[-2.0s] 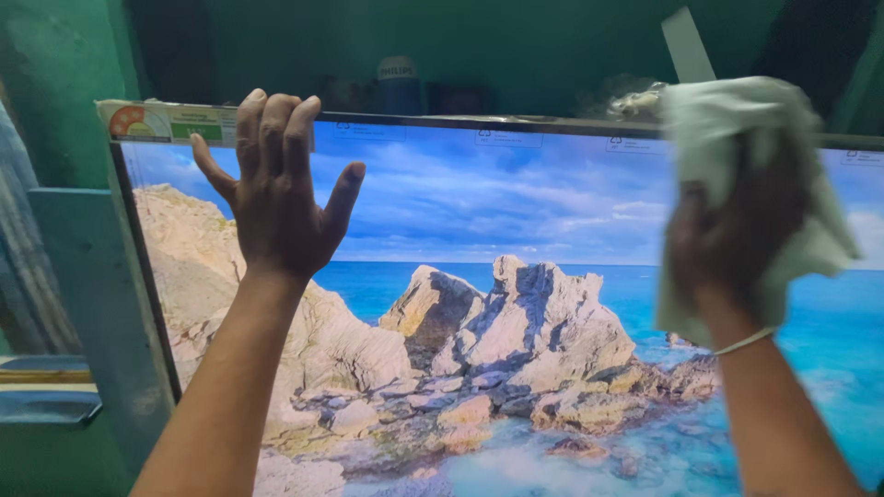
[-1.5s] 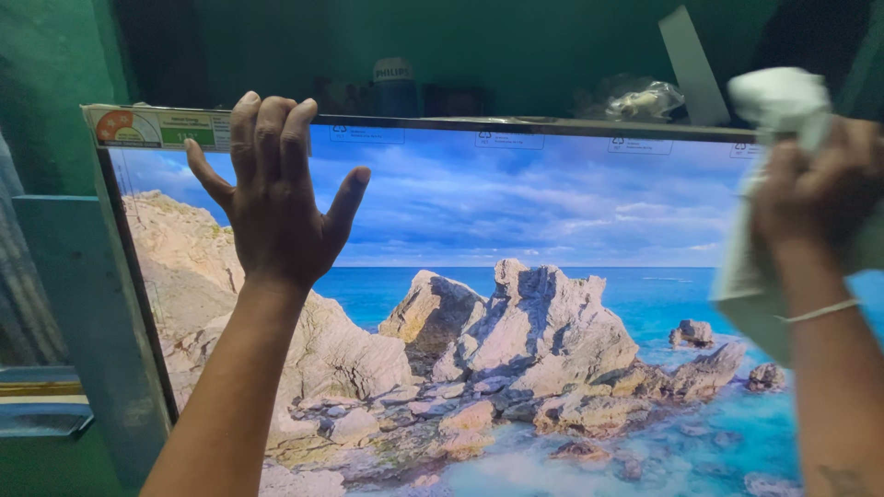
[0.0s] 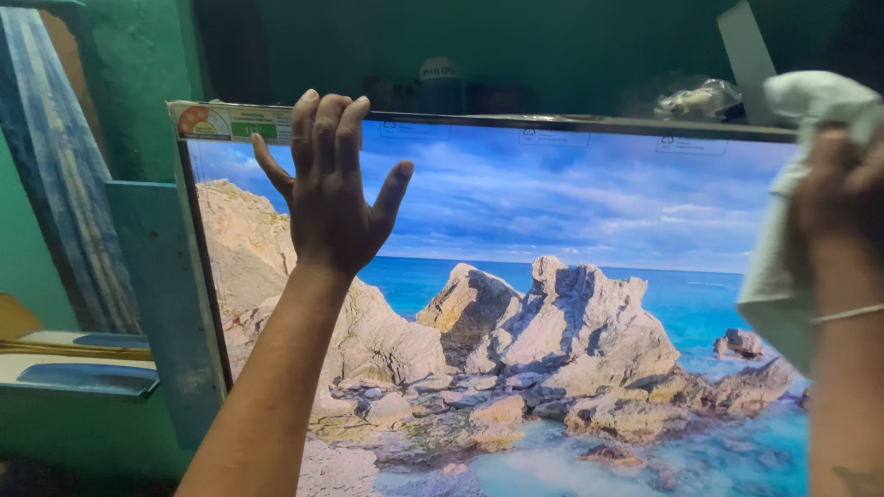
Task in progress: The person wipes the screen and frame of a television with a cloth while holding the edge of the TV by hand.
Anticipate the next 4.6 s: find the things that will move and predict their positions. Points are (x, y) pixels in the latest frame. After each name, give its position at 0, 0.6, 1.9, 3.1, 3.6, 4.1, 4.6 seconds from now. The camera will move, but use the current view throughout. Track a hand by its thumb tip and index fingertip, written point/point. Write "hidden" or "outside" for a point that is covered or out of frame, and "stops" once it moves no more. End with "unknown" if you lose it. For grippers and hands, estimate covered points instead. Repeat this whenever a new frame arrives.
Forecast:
pale green-white cloth: (808, 214) (473, 188) (684, 217) (777, 325) (486, 254) (640, 276) (790, 296)
right hand: (786, 138)/(813, 133) (408, 155)/(447, 95) (633, 210)/(697, 154) (778, 224)/(840, 192) (419, 261)/(411, 211) unknown

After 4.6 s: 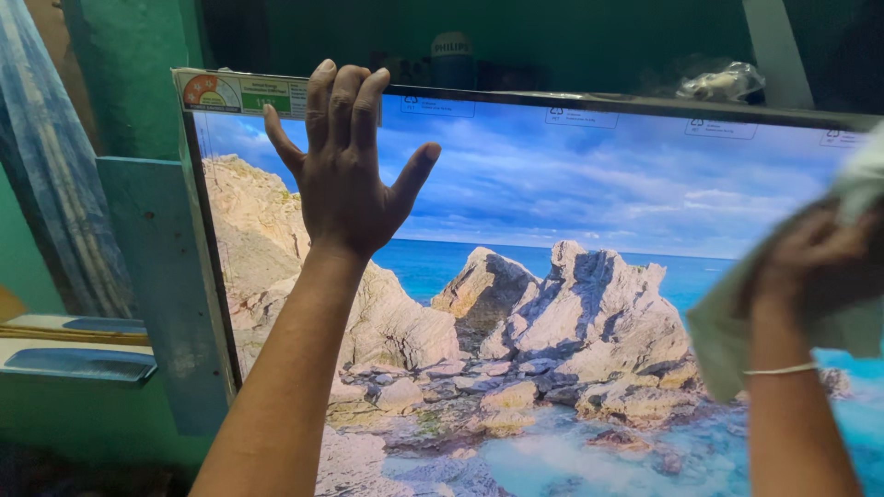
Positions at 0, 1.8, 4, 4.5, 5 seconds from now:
pale green-white cloth: (808, 276) (646, 166) hidden (380, 200) (229, 257)
left hand: (438, 142)/(382, 77) (394, 149)/(342, 74) (157, 139)/(174, 80) (178, 152)/(170, 76) (262, 339)/(234, 257)
right hand: (799, 198)/(852, 159) (594, 141)/(645, 93) unknown

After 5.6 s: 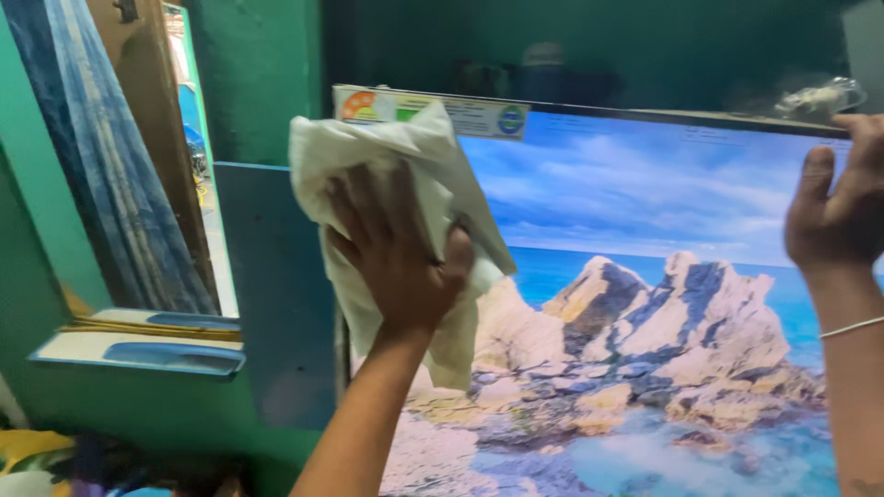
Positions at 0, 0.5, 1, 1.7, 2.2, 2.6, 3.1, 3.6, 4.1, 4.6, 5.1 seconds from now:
pale green-white cloth: (396, 228) (650, 256) (513, 223) (716, 170) (594, 173) (439, 164) (700, 200) (499, 169) (557, 171) (675, 176) (441, 174)
left hand: (463, 227)/(402, 165) (698, 304)/(700, 229) (558, 223)/(516, 153) (758, 209)/(790, 125) (643, 124)/(621, 79) (465, 96)/(437, 73) (778, 159)/(758, 99) (525, 147)/(499, 75) (606, 164)/(553, 87) (711, 210)/(721, 122) (479, 86)/(428, 72)
right hand: (817, 147)/(830, 128) (800, 154)/(810, 134) (793, 151)/(802, 127) (795, 155)/(817, 128) (795, 155)/(805, 132) (791, 155)/(806, 129) (798, 155)/(810, 129) (787, 161)/(796, 134) (780, 164)/(793, 137) (783, 162)/(804, 134) (787, 162)/(795, 136)

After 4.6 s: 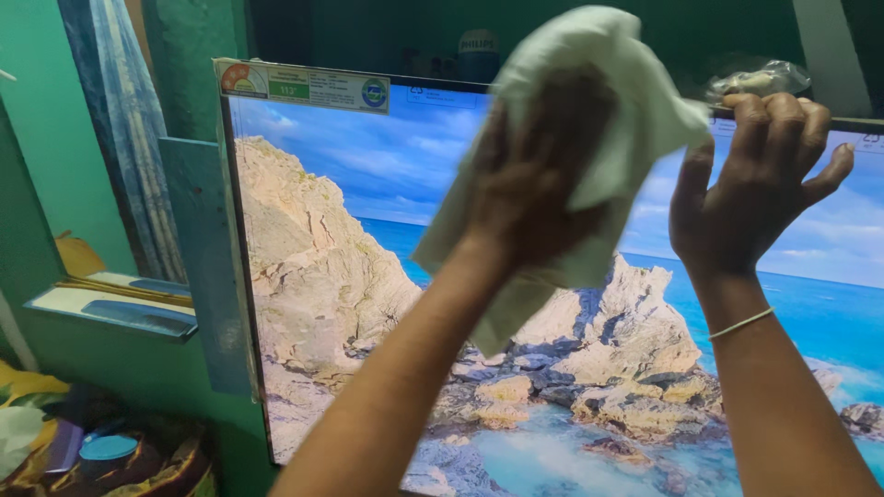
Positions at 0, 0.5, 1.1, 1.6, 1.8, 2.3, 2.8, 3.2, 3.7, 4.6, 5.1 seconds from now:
pale green-white cloth: (559, 159) (322, 148) (614, 192) (366, 150) (292, 175) (555, 154) (543, 183) (308, 152) (469, 170) (287, 258) (325, 136)
left hand: (608, 199)/(597, 97) (344, 61)/(305, 50) (703, 161)/(683, 80) (406, 118)/(339, 50) (318, 141)/(226, 94) (614, 157)/(562, 68) (607, 132)/(574, 61) (329, 79)/(300, 53) (532, 133)/(491, 70) (319, 237)/(242, 189) (352, 102)/(283, 40)
right hand: (692, 146)/(729, 115) (705, 147)/(725, 119) (725, 136)/(752, 110) (710, 159)/(725, 132) (709, 157)/(724, 128) (710, 146)/(736, 117) (712, 154)/(731, 123) (714, 152)/(729, 127) (715, 151)/(734, 121) (709, 160)/(724, 131) (710, 152)/(727, 123)

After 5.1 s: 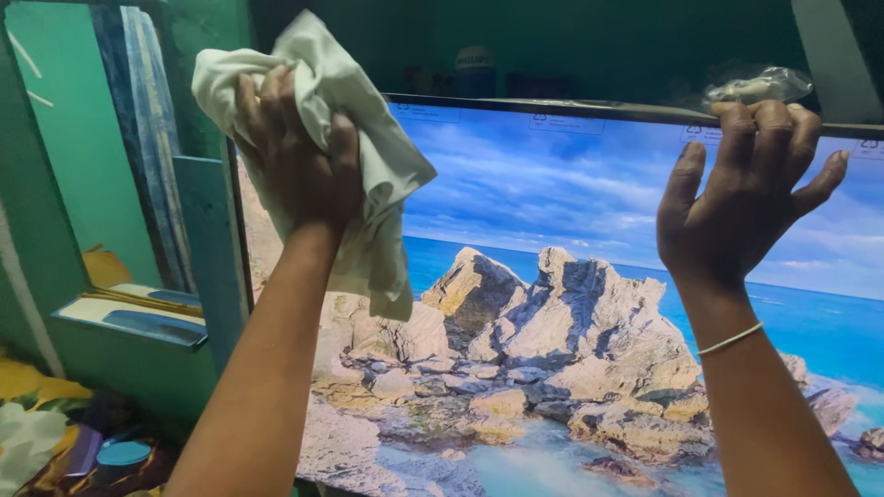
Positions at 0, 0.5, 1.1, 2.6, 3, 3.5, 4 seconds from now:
pale green-white cloth: (320, 152) (535, 179) (405, 157) (308, 191) (445, 245) (536, 250) (443, 196)
left hand: (344, 120)/(281, 66) (594, 146)/(556, 91) (440, 120)/(376, 73) (333, 154)/(259, 103) (484, 233)/(414, 160) (566, 269)/(562, 184) (484, 129)/(433, 74)
right hand: (698, 160)/(716, 130) (700, 159)/(720, 130) (701, 168)/(714, 139) (708, 170)/(723, 142) (703, 174)/(719, 143) (714, 170)/(730, 140) (722, 173)/(738, 138)

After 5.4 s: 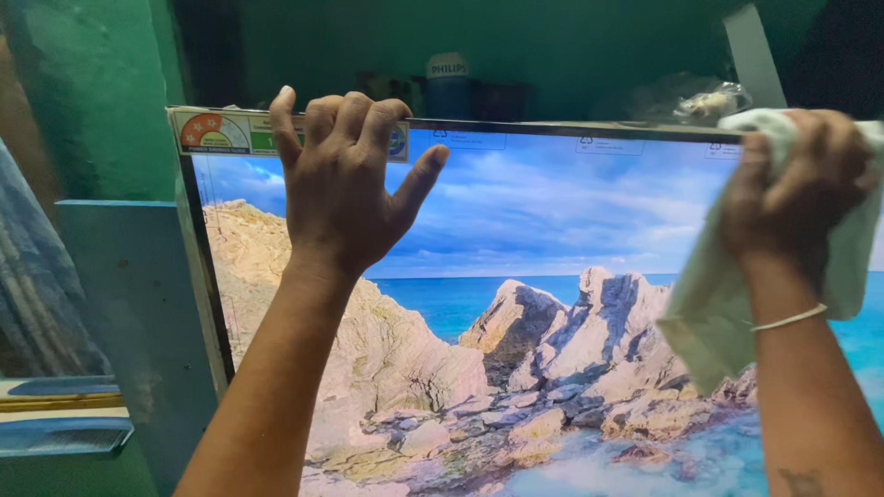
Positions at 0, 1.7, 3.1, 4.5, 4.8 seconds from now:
pale green-white cloth: (773, 242) hidden (709, 329) (652, 195) (777, 205)
left hand: (444, 147)/(398, 117) (460, 157)/(401, 127) (458, 161)/(404, 119) (590, 153)/(554, 90) (696, 190)/(653, 122)

